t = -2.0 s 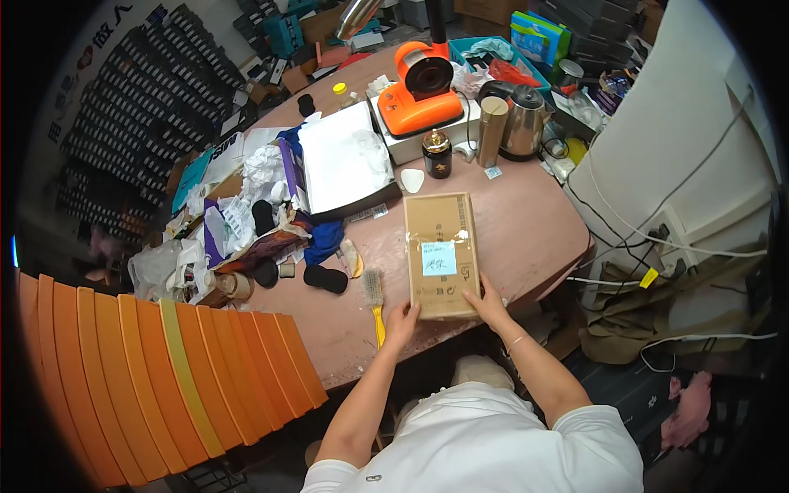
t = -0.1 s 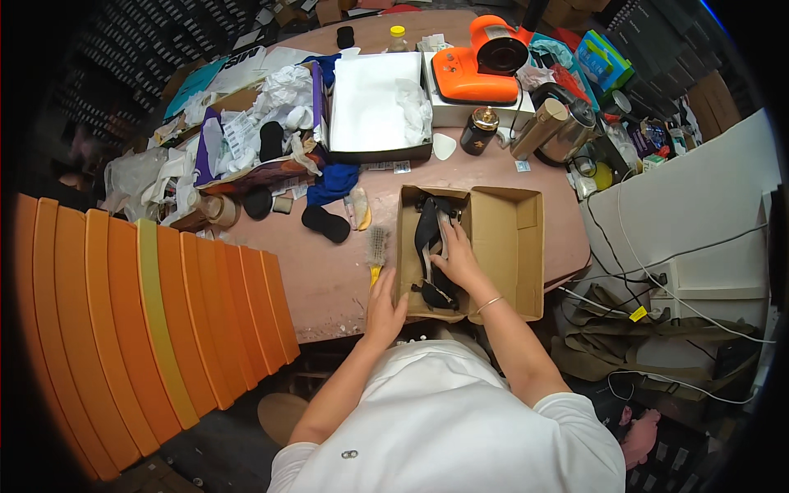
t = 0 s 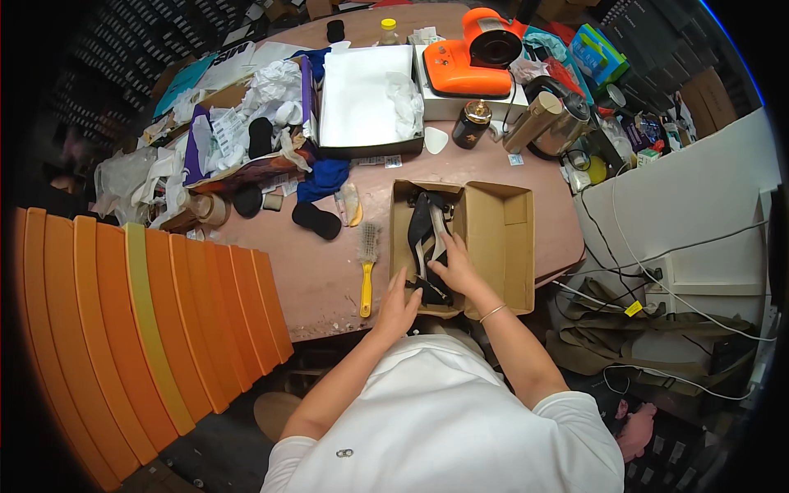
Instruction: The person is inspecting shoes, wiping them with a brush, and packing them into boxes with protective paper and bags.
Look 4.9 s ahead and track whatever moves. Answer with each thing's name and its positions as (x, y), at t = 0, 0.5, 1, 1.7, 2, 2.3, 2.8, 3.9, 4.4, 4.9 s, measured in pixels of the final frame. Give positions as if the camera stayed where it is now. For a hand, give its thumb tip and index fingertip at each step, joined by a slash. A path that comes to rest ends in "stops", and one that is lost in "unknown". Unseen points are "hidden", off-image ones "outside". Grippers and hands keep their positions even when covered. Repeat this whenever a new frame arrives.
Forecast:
brown cardboard shoebox: (451, 248) (451, 248) (451, 248) (451, 248) (451, 248) (451, 248) (451, 248) (439, 240) (414, 268) (457, 437)
black pointed shoe: (420, 238) (417, 249) (417, 256) (418, 262) (399, 265) (386, 261) (389, 265) (400, 242) hidden hidden
black pointed shoe: (439, 240) (443, 244) (445, 250) (448, 259) (453, 268) (468, 269) (468, 263) (428, 236) hidden hidden
left hand: (417, 291)/(400, 264) (413, 257)/(420, 263) (414, 262)/(422, 262) (413, 266)/(426, 265) (403, 268)/(426, 268) (390, 267)/(408, 277) (388, 265)/(410, 275) (367, 246)/(379, 248) (381, 272)/(391, 269) (414, 382)/(410, 365)
right hand: (432, 265)/(444, 232) (445, 266)/(449, 245) (452, 272)/(452, 253) (457, 285)/(459, 267) (474, 274)/(461, 275) (486, 278)/(462, 275) (486, 273)/(462, 273) (505, 307)/(500, 290) (419, 304)/(441, 288) (435, 450)/(440, 439)

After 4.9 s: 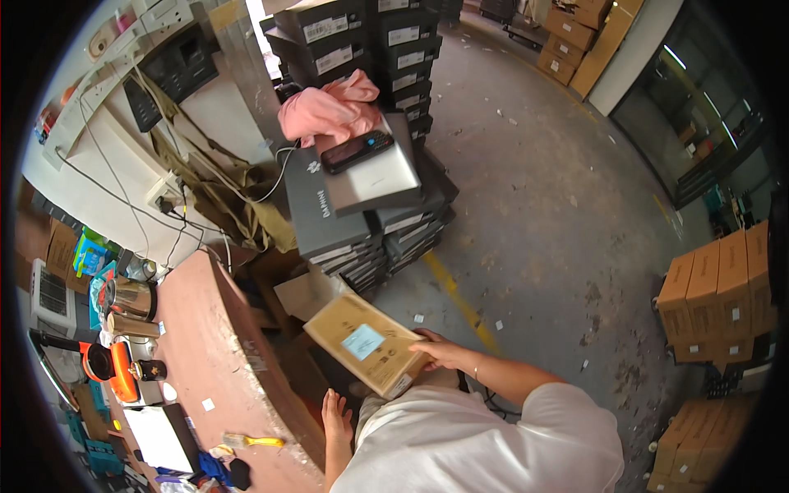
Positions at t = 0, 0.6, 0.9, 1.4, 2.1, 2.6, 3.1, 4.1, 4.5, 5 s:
brown cardboard shoebox: (366, 344) (489, 232) hidden hidden hidden hidden hidden hidden hidden hidden
orange shoebox base: hidden hidden hidden hidden (145, 456) (234, 397) (237, 409) (232, 410) (208, 427) (220, 422)
orange shoebox lid: hidden hidden hidden hidden (103, 449) (218, 401) (224, 416) (220, 418) (199, 438) (212, 430)
yellow-handled brush: (253, 440) (253, 440) (253, 440) (253, 440) (253, 440) (253, 440) (273, 465) outside stops
left hand: (329, 394)/(331, 390) (394, 382)/(390, 384) (391, 412)/(389, 414) (323, 465)/(318, 464) (255, 450)/(250, 455) (289, 436)/(280, 436) (309, 454)/(308, 461) (249, 436)/(259, 447) (249, 413)/(260, 422) (249, 414)/(259, 425)
right hand: (410, 348)/(409, 336) (510, 235)/(505, 245) (383, 356)/(374, 350) unknown

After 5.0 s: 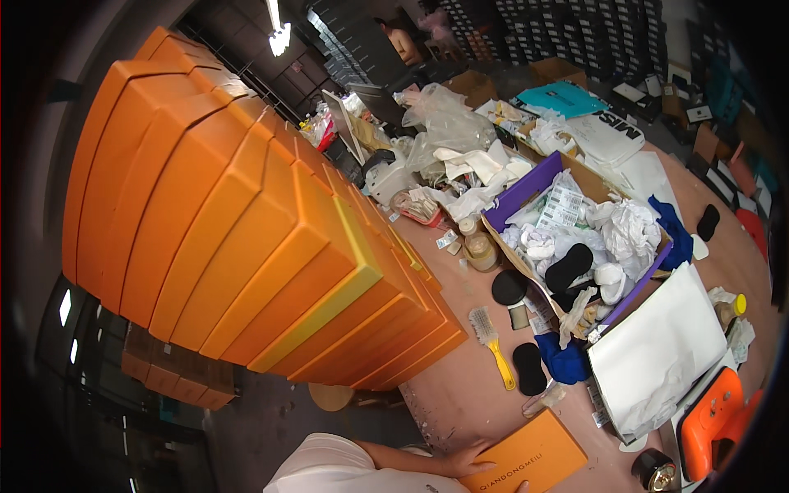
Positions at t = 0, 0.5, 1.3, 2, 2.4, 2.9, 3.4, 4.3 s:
orange shoebox base: (523, 460) (502, 463) (473, 477) (497, 465) (483, 468) stops
orange shoebox lid: (526, 457) (528, 456) (504, 468) (521, 459) (446, 401) (447, 393) stops
translucent white wrapping sheet: hidden hidden hidden hidden (480, 473) (498, 492) (507, 489) (520, 485)
white shoe bag with script logo: hidden hidden hidden hidden hidden (513, 472) (493, 462) outside
white shoe bag with script logo: hidden hidden hidden hidden hidden (476, 457) (491, 452) (514, 444)
left hand: (493, 465)/(498, 441) (479, 473)/(506, 444) (458, 458)/(477, 442) (472, 457)/(483, 441) (417, 412)/(422, 382) (477, 433)/(480, 431) (472, 406)/(480, 406) (489, 470)/(504, 448)
right hand: (532, 478)/(561, 474) (509, 451)/(525, 442) (476, 491)/(485, 479) (507, 491)/(513, 488) (416, 478)/(439, 464) outside (458, 479)/(478, 468) outside

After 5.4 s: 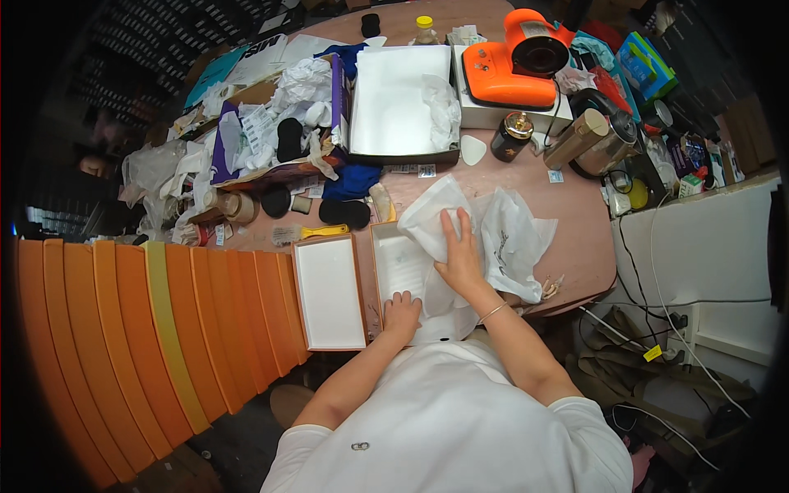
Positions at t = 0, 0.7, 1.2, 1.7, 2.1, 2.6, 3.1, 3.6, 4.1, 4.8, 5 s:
translucent white wrapping sheet: (449, 302) (439, 271) (403, 249) (400, 254) (373, 240) (406, 280) (417, 273) (406, 277) (410, 275) stops
white shoe bag with script logo: (514, 245) (513, 245) (533, 239) (541, 244) (541, 254) (541, 254) (541, 254) (541, 254) (531, 242) (329, 266) (264, 275)
white shoe bag with script logo: (440, 224) (596, 231) stops
beige glitter-toe shoe: hidden hidden hidden (544, 287) hidden hidden hidden hidden (515, 292) (447, 308) (456, 283)
left hand: (415, 322)/(414, 307) (384, 308)/(380, 303) (302, 292)/(300, 285) (297, 251)/(295, 239) (255, 257)/(252, 244) (370, 328)/(364, 302) (387, 290)/(380, 275) (378, 301)/(370, 281) (431, 301)/(421, 270) (269, 254)/(281, 237) (208, 284)/(219, 260)
right hand: (445, 262)/(447, 217) (523, 265)/(530, 222) (555, 254)/(558, 220) (554, 276)/(557, 241) (506, 258)/(495, 234) (444, 313)/(431, 276) (408, 306)/(412, 264) (428, 295)/(446, 267) (518, 263)/(532, 251) (479, 301)/(459, 279) (495, 316)/(487, 289)

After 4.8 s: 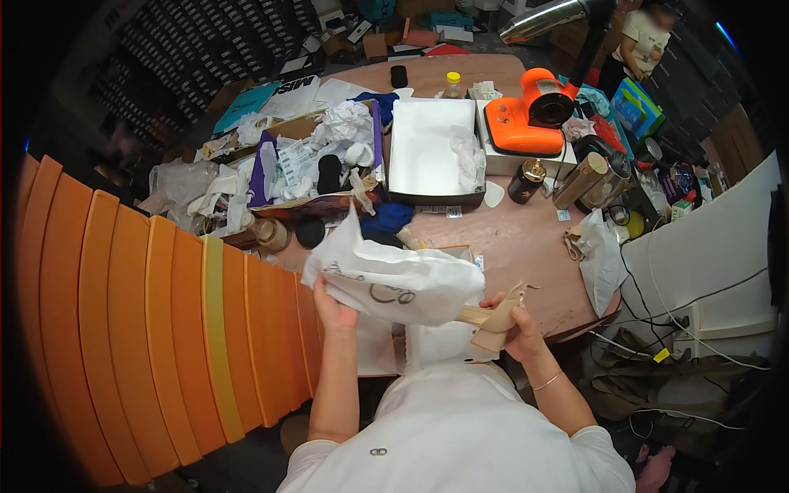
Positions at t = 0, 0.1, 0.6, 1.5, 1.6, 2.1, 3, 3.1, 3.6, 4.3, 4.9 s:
white shoe bag with script logo: (390, 277) (325, 283) (359, 313) (349, 318) stops
white shoe bag with script logo: (602, 259) (602, 259) (602, 259) (602, 259) (602, 259) (602, 259) (602, 259) (602, 259) (603, 257) (460, 270) (406, 319)
beige glitter-toe shoe: (486, 320) (493, 299) (431, 320) (366, 329) (359, 330) (400, 328) (406, 334) (403, 330) (374, 324) (361, 312) (361, 312)
beige glitter-toe shoe: (574, 244) (574, 244) (574, 244) (574, 244) (574, 244) (574, 244) (574, 244) (574, 244) (576, 245) (429, 253) (409, 269)
white paper stuffing ball: hidden (475, 269) (422, 294) (434, 302) (436, 303) (443, 308) (394, 309) (392, 311) (369, 292) hidden hidden
left hand: (314, 273)/(326, 258) (259, 289)/(271, 268) (426, 319)/(419, 300) (367, 336)/(358, 322) (359, 339)/(357, 325) (410, 351)/(387, 323) (409, 340)/(394, 317) (414, 343)/(397, 317) (377, 334)/(372, 312) (455, 313)/(453, 301) (403, 343)/(401, 319)
right hand: (515, 310)/(494, 296) (529, 323)/(518, 304) (465, 339)/(461, 313) (389, 274)/(386, 261) (386, 268)/(388, 259) (400, 341)/(398, 332) (395, 326)/(404, 304) (399, 327)/(407, 307) (572, 258)/(598, 245) (472, 315)/(479, 295) (486, 322)/(485, 305)

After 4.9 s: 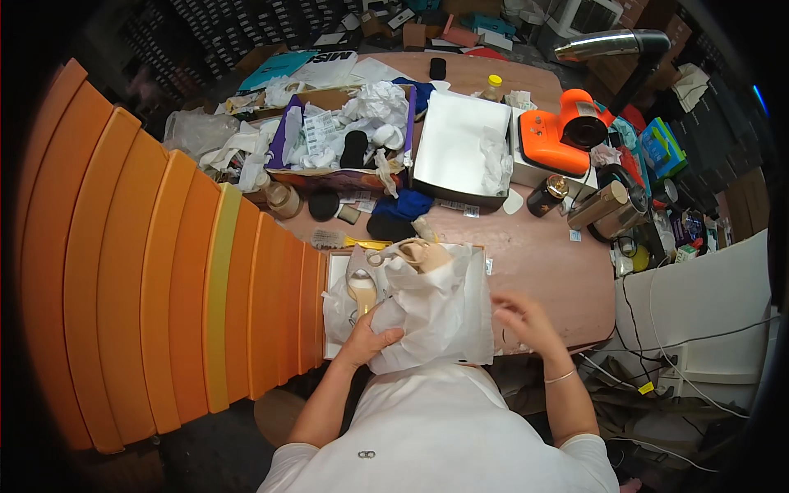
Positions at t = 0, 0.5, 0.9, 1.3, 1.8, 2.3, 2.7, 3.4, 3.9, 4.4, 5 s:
white shoe bag with script logo: (419, 308) (465, 324) (443, 267) (446, 276) stops
beige glitter-toe shoe: (362, 290) (362, 290) (362, 290) (362, 290) (362, 290) (362, 290) (362, 290) (362, 290) (362, 290) (364, 283) (374, 327)
beige glitter-toe shoe: (422, 259) (540, 332) (517, 286) (445, 310) (408, 316) (410, 318) (413, 315) (399, 321) (424, 317) (528, 295) (519, 281)
white paper stuffing ball: hidden hidden (511, 261) (454, 291) (455, 272) hidden hidden (457, 285) (426, 298) hidden hidden
left hand: (405, 333)/(404, 308) (385, 323)/(389, 306) (445, 317)/(448, 307) (424, 289)/(443, 289) (398, 312)/(410, 307) (406, 319)/(413, 314) (397, 306)/(419, 306) (381, 310)/(403, 315) (409, 306)/(424, 309) (392, 302)/(373, 287) (373, 315)/(372, 312)
right hand: (492, 324)/(493, 307) (548, 322)/(538, 317) (548, 298)/(549, 294) (467, 317)/(469, 284) (450, 295)/(450, 277) (452, 284)/(447, 272) (432, 304)/(432, 294) (452, 294)/(455, 276) (430, 308)/(439, 281) (525, 275)/(534, 243) (369, 286)/(368, 278)

